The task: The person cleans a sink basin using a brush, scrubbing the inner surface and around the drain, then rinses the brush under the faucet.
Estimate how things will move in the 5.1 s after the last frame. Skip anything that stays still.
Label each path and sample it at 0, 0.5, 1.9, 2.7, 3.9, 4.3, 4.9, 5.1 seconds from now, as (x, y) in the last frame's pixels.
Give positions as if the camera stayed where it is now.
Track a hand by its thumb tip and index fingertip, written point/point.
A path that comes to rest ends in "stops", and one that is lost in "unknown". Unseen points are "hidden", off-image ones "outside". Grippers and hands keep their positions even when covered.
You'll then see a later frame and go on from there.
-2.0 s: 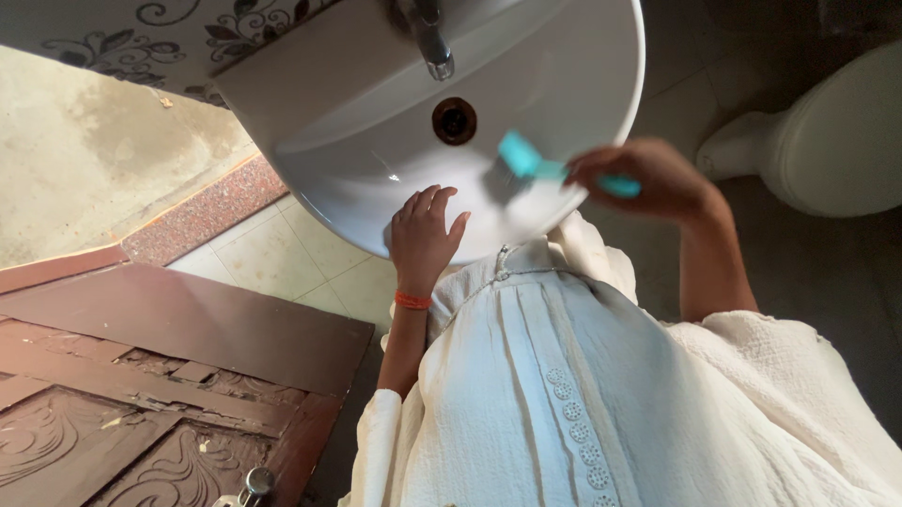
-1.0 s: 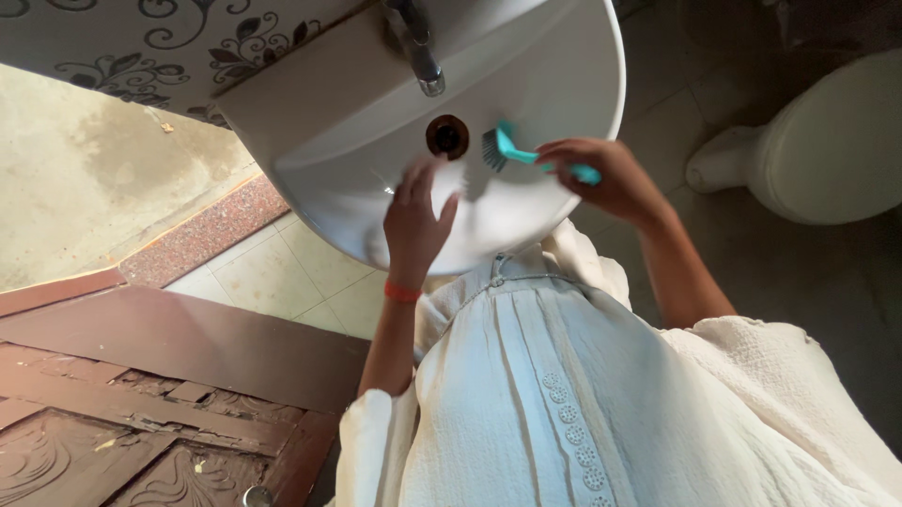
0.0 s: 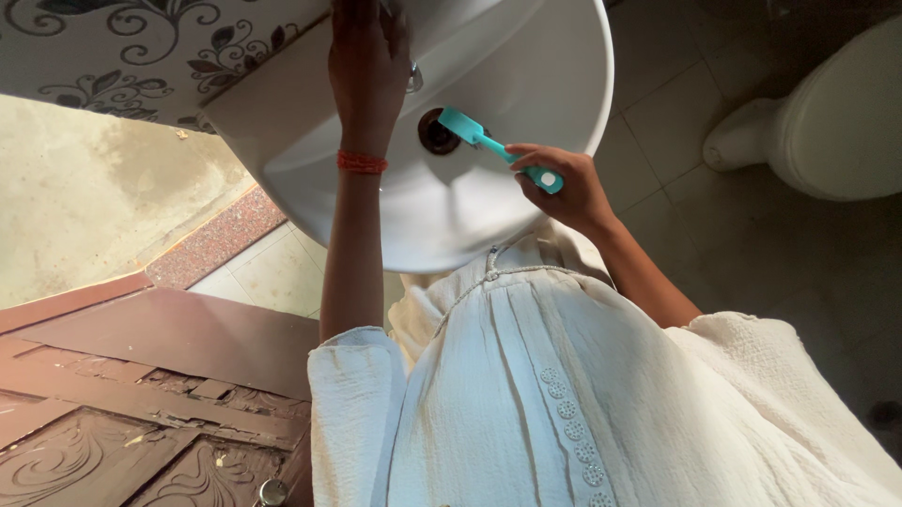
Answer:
teal scrub brush: (496, 146) (491, 154) (501, 144) (500, 146) (471, 147) (487, 151) (489, 171) (498, 135)
left hand: (396, 11)/(381, 3) (390, 21)/outside (416, 10)/(388, 13) (398, 41)/(395, 13) (513, 200)/(515, 144) (498, 202)/(484, 153) (490, 194)/(482, 144) (491, 198)/(483, 145)
right hand: (520, 179)/(515, 170) (517, 179)/(510, 168) (524, 173)/(521, 163) (523, 175)/(520, 165) (523, 178)/(513, 158) (516, 178)/(507, 155) (513, 203)/(501, 181) (527, 176)/(520, 153)

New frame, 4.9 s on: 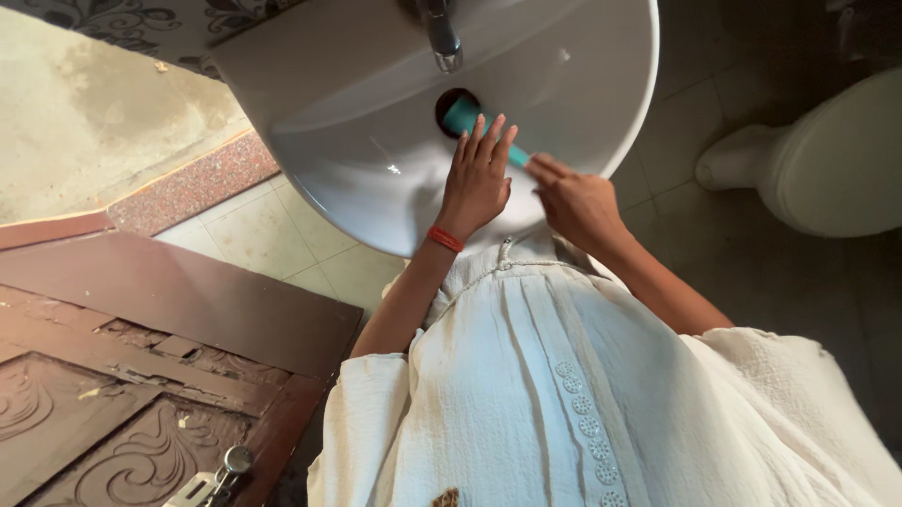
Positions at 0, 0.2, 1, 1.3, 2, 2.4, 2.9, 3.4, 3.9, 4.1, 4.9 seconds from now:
teal scrub brush: (516, 155) (531, 118) (589, 95) (478, 138) (479, 135) (437, 171) (510, 163) (618, 117) (484, 122) (448, 166) (506, 231)
left hand: (509, 179)/(510, 126) (510, 183)/(512, 127) (513, 185)/(518, 127) (514, 188)/(526, 131) (511, 195)/(507, 151) (453, 189)/(453, 162) (526, 200)/(541, 173) (626, 149)/(645, 133) (505, 165)/(520, 149) (448, 179)/(460, 170) (516, 241)/(504, 234)
right hand: (535, 191)/(527, 167) (554, 165)/(551, 141) (602, 145)/(606, 115) (535, 192)/(527, 167) (512, 192)/(505, 162) (494, 220)/(476, 184) (549, 207)/(552, 185) (619, 175)/(618, 171) (532, 196)/(513, 174) (496, 208)/(475, 179) (561, 238)/(532, 214)

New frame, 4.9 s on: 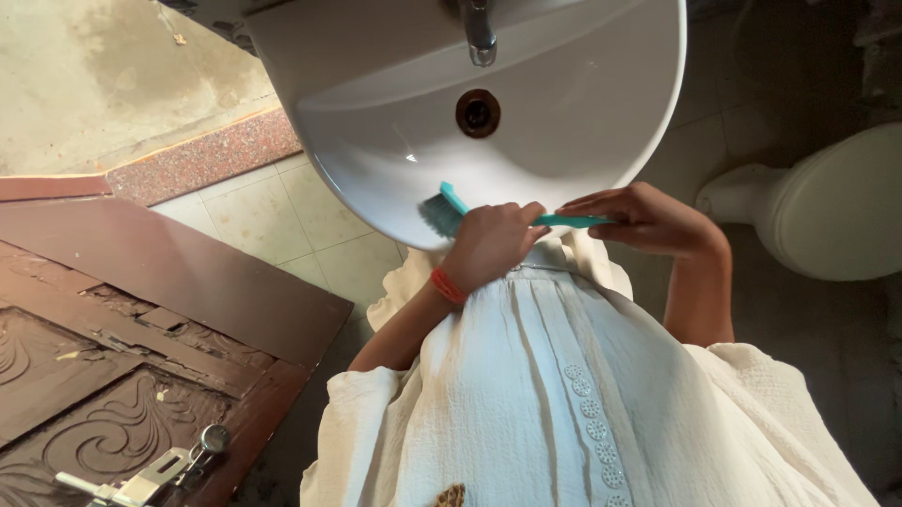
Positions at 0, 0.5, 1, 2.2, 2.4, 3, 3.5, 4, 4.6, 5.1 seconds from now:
teal scrub brush: (536, 221) (448, 166) (504, 195) (606, 143) (656, 167) (689, 131) (676, 132) (642, 137) (613, 169) (586, 150)
left hand: (545, 232)/(532, 225) (462, 188)/(466, 164) (519, 209)/(523, 184) (593, 174)/(609, 127) (623, 214)/(653, 155) (664, 177)/(673, 168) (646, 192)/(648, 188) (623, 184)/(625, 181) (609, 213)/(624, 193) (598, 187)/(610, 165)
right hand: (589, 235)/(564, 207) (505, 224)/(483, 178) (539, 228)/(509, 193) (559, 205)/(561, 205) (584, 238)/(600, 246) (612, 208)/(633, 222) (599, 223)/(612, 235) (593, 211)/(603, 219) (596, 230)/(597, 233) (566, 219)/(567, 215)

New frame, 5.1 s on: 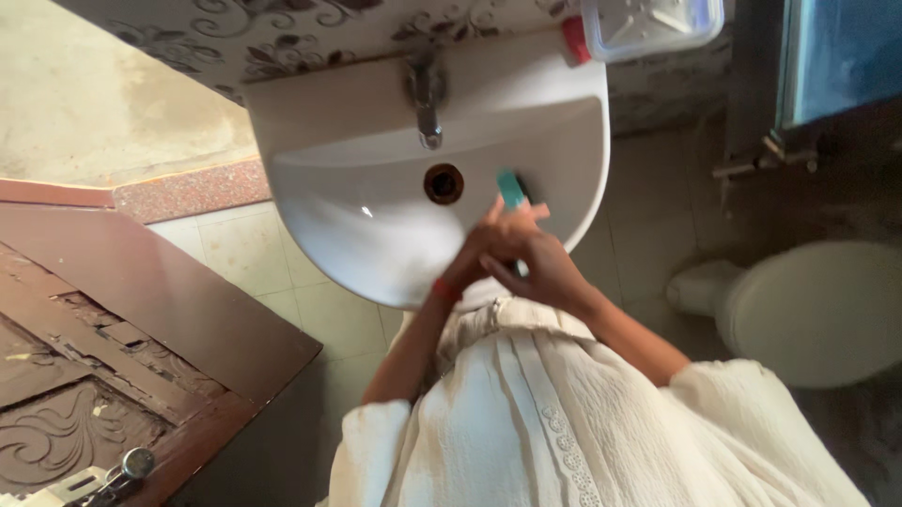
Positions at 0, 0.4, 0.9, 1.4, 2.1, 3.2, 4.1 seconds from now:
teal scrub brush: (516, 208) (459, 226) (387, 230) (347, 224) (375, 245) (394, 258) (446, 278)
left hand: (531, 243)/(542, 224) (492, 248)/(491, 233) (410, 251)/(417, 239) (358, 230)/(360, 215) (381, 255)/(380, 244) (412, 268)/(401, 250) (463, 287)/(463, 276)
right hand: (489, 265)/(492, 262) (479, 249)/(483, 262) (433, 254)/(428, 265) (382, 261)/(364, 235) (417, 277)/(391, 241) (427, 286)/(400, 258) (491, 295)/(459, 282)

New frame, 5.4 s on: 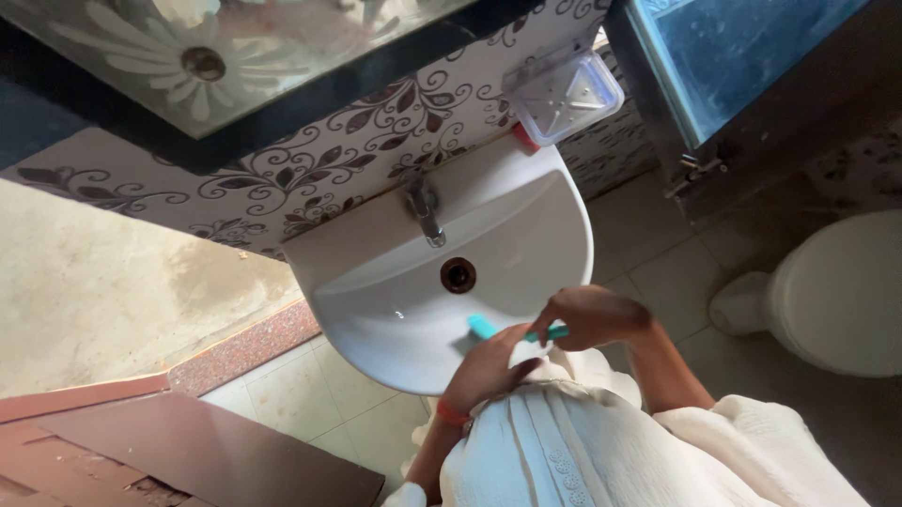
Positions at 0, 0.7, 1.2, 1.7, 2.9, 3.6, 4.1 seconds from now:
teal scrub brush: (524, 337) (473, 334) (476, 283) (529, 283) (514, 270) (495, 285) (489, 293)
left hand: (538, 359)/(530, 324) (492, 345)/(486, 332) (498, 298)/(506, 282) (539, 293)/(545, 276) (516, 290)/(517, 260) (506, 300)/(506, 287) (505, 308)/(504, 294)
right hand: (566, 344)/(540, 342) (512, 351)/(485, 339) (515, 322)/(495, 305) (518, 331)/(505, 313) (494, 348)/(486, 336) (510, 347)/(498, 329) (501, 356)/(490, 335)

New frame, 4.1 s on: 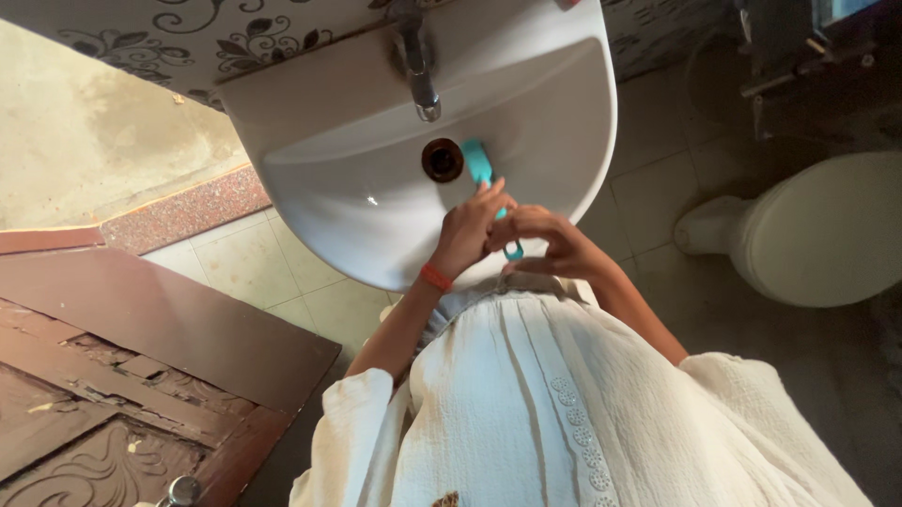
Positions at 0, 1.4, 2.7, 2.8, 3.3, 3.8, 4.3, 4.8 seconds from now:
teal scrub brush: (495, 203) (476, 233) (450, 233) (453, 230) (458, 247) (406, 202) (464, 250) (372, 199)
left hand: (507, 222)/(509, 206) (484, 249)/(476, 242) (455, 237)/(456, 227) (459, 241)/(464, 228) (471, 251)/(468, 242) (420, 210)/(413, 195) (477, 261)/(477, 234) (437, 234)/(404, 192)
right hand: (504, 275)/(494, 250) (546, 230)/(523, 216) (487, 252)/(470, 223) (491, 252)/(476, 226) (485, 264)/(468, 229) (449, 232)/(437, 200) (511, 247)/(498, 233) (421, 211)/(415, 197)

